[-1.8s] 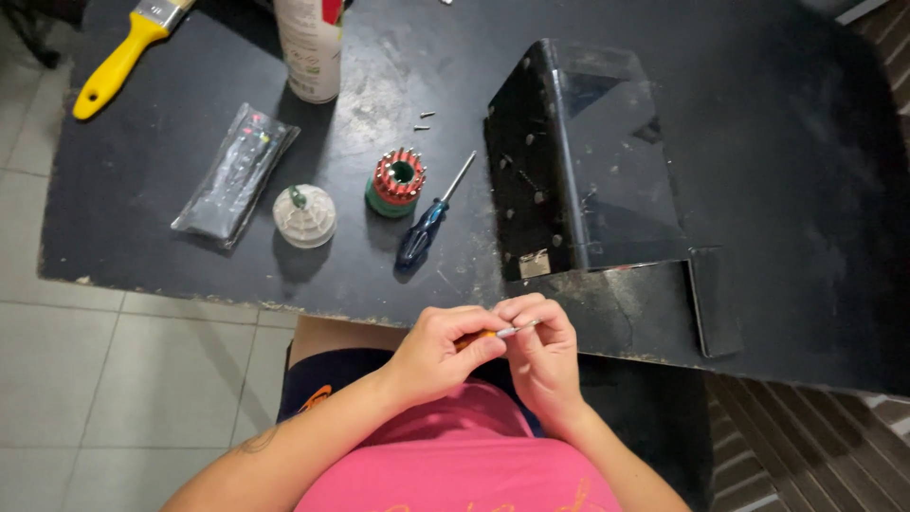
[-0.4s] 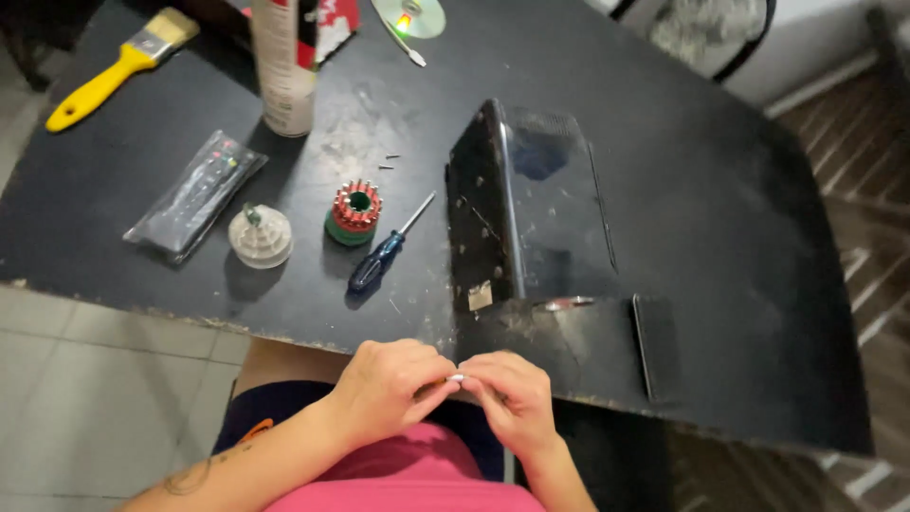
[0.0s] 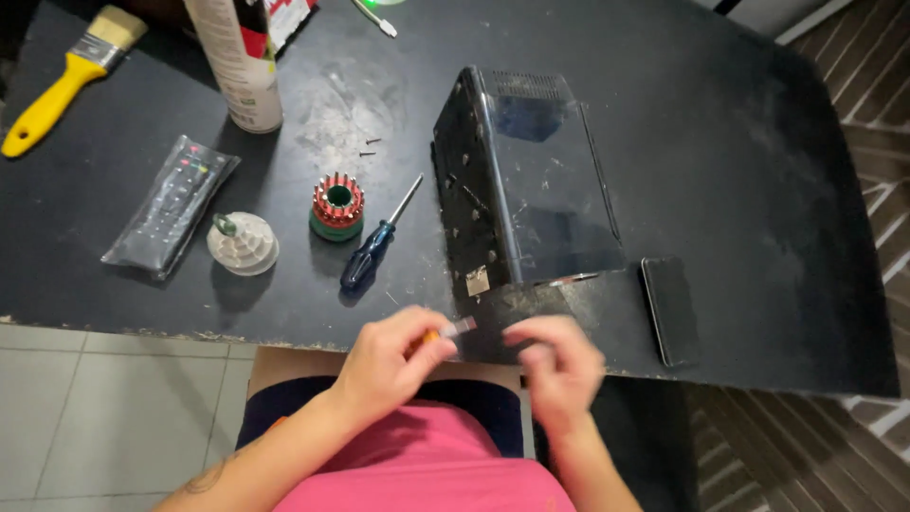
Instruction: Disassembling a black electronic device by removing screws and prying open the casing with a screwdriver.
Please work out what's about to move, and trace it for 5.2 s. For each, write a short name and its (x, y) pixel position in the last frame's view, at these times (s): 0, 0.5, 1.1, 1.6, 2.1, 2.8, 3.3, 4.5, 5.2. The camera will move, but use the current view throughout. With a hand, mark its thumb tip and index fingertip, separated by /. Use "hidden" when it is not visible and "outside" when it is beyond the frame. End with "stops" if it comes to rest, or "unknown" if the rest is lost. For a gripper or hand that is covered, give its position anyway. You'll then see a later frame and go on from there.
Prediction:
black electronic device with vents: (523, 182) (514, 174) (509, 179) (565, 180) (585, 212) (588, 222) (581, 219) (513, 190) (516, 193)
orange-handled screwdriver: (441, 333) (456, 272) (533, 256) (616, 294) (488, 231) (479, 228) (454, 228) (523, 118) hidden
left hand: (448, 343)/(446, 337) (460, 276)/(461, 279) (522, 266)/(515, 252) (587, 286)/(590, 290) (498, 233)/(506, 240) (485, 224)/(493, 232) (457, 231)/(469, 232) (491, 136)/(516, 136) (507, 140)/(521, 140)
right hand: (532, 345)/(511, 336) (612, 238)/(603, 224) (610, 279)/(579, 265) (602, 293)/(586, 275) (556, 336)/(551, 303) (572, 341)/(563, 330) (621, 302)/(612, 297) (533, 268)/(591, 211) (530, 264)/(590, 212)

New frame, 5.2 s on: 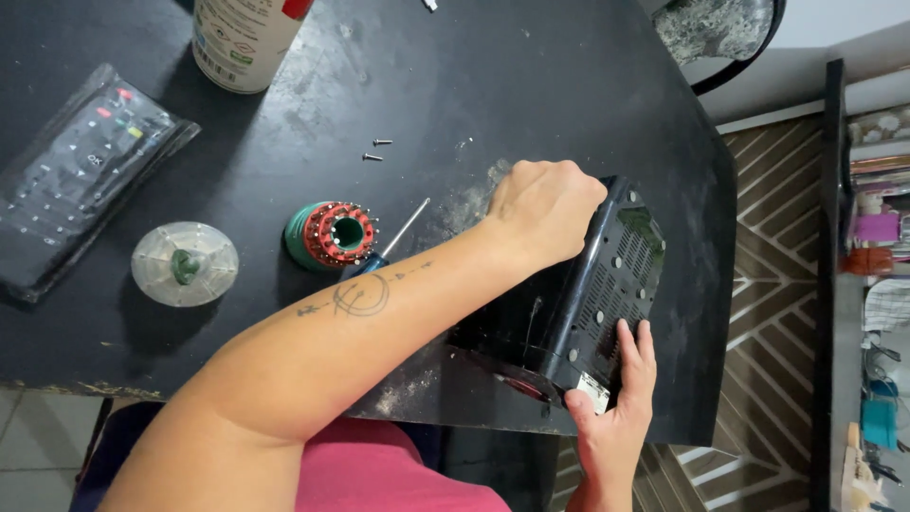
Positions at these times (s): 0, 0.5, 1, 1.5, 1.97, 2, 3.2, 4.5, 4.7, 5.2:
black electronic device with vents: (569, 296) (570, 299) (576, 295) (572, 294) (580, 293) (581, 293) (595, 294) (560, 319) (560, 319) (562, 328)
orange-handled screwdriver: hidden hidden hidden hidden (517, 320) (518, 319) (532, 324) (491, 309) (507, 283) (519, 275)
left hand: (558, 217)/(572, 223) (542, 246)/(555, 248) (520, 302)/(534, 299) (488, 361)/(504, 363) (507, 324)/(515, 319) (509, 323)/(518, 314) (549, 330)/(570, 293) (492, 328)/(475, 315) (503, 303)/(475, 304) (504, 276)/(501, 279)
right hand: (572, 385)/(623, 327) (570, 388)/(623, 327) (571, 391)/(624, 329) (572, 390)/(625, 329) (574, 393)/(629, 332) (574, 394)/(629, 332) (621, 376)/(653, 337) (646, 273)/(632, 243) (640, 240)/(621, 218) (629, 231)/(631, 209)

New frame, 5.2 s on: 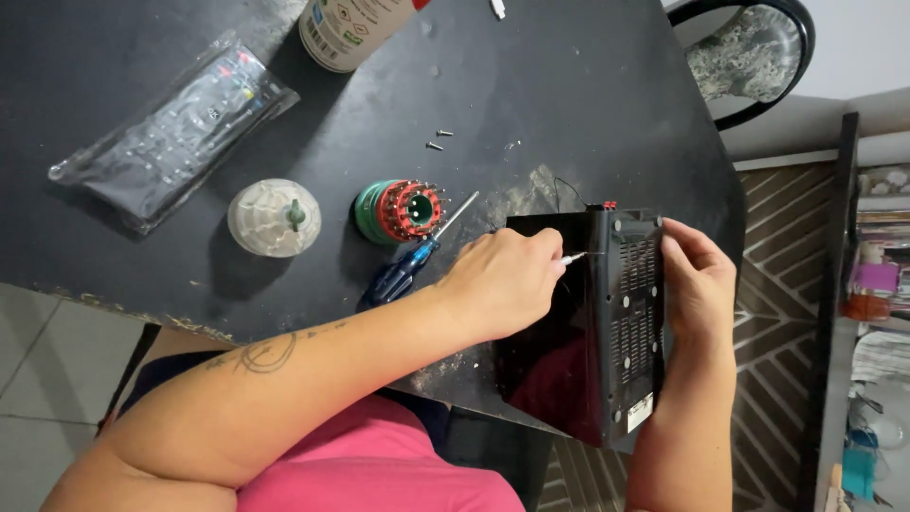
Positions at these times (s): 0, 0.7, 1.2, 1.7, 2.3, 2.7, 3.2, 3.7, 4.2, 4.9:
orange-handled screwdriver: (566, 262) (579, 256) (575, 254) (569, 258) (569, 258) (569, 254) (567, 255) (567, 213) (570, 208) (574, 208)
left hand: (554, 259)/(546, 265) (559, 274)/(547, 290) (539, 266)/(551, 259) (558, 255)/(562, 281) (560, 261)/(562, 286) (560, 251)/(547, 271) (561, 259)/(550, 260) (557, 209)/(549, 233) (565, 211)/(554, 225) (565, 201)/(558, 229)
right hand: (661, 238)/(664, 218) (661, 237)/(655, 213) (661, 238)/(655, 212) (663, 239)/(656, 214) (660, 239)/(653, 215) (645, 198)/(624, 195) (637, 202)/(627, 198) stops

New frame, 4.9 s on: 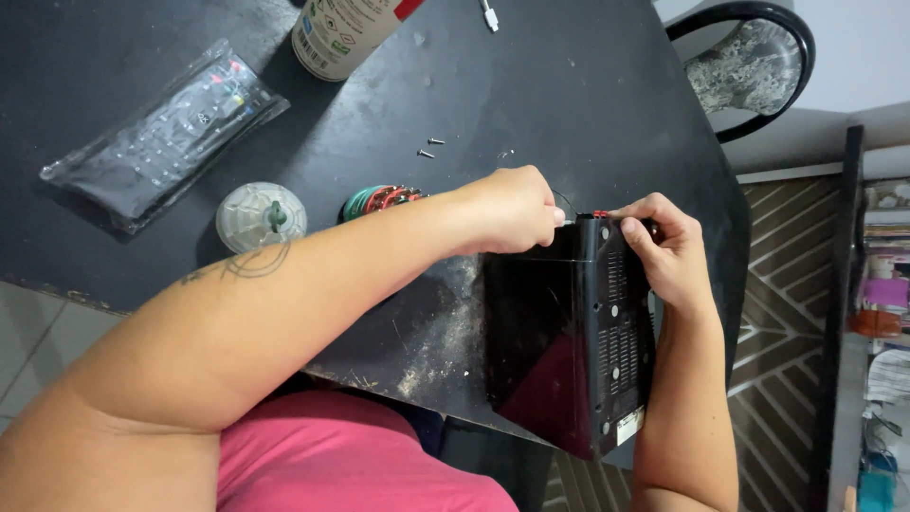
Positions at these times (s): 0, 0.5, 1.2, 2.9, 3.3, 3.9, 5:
black electronic device with vents: (572, 333) (571, 330) (582, 339) hidden (553, 283) (599, 325) (654, 339)
orange-handled screwdriver: (563, 222) (559, 230) (536, 268) (421, 258) (421, 258) (421, 258) hidden
blue-handled screwdriver: (407, 260) (407, 260) (407, 260) (447, 274) (455, 288) outside hidden
left hand: (551, 215)/(545, 242) (546, 223)/(540, 242) (544, 281)/(530, 283) (386, 295)/(395, 287) (412, 291)/(407, 277) outside/(783, 482) (788, 496)/outside

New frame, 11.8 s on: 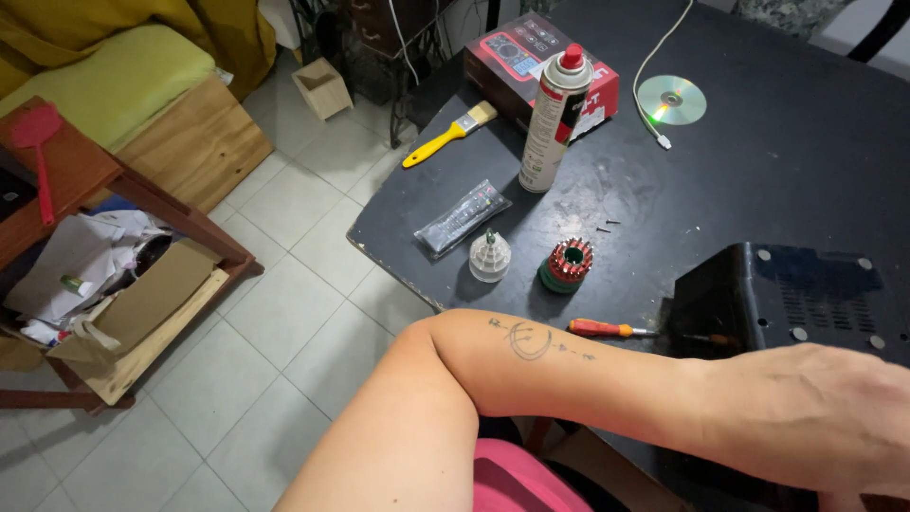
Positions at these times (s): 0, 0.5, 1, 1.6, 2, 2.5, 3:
black electronic device with vents: hidden hidden hidden (849, 370) (826, 392) (834, 391) (812, 386)
blue-handled screwdriver: hidden hidden hidden outside (897, 322) (602, 296) (594, 300)
left hand: (849, 494)/(873, 475) (860, 488)/(858, 476) (860, 507)/(892, 495) outside outside/(840, 249) (578, 322)/(552, 306) (580, 318)/(555, 305)

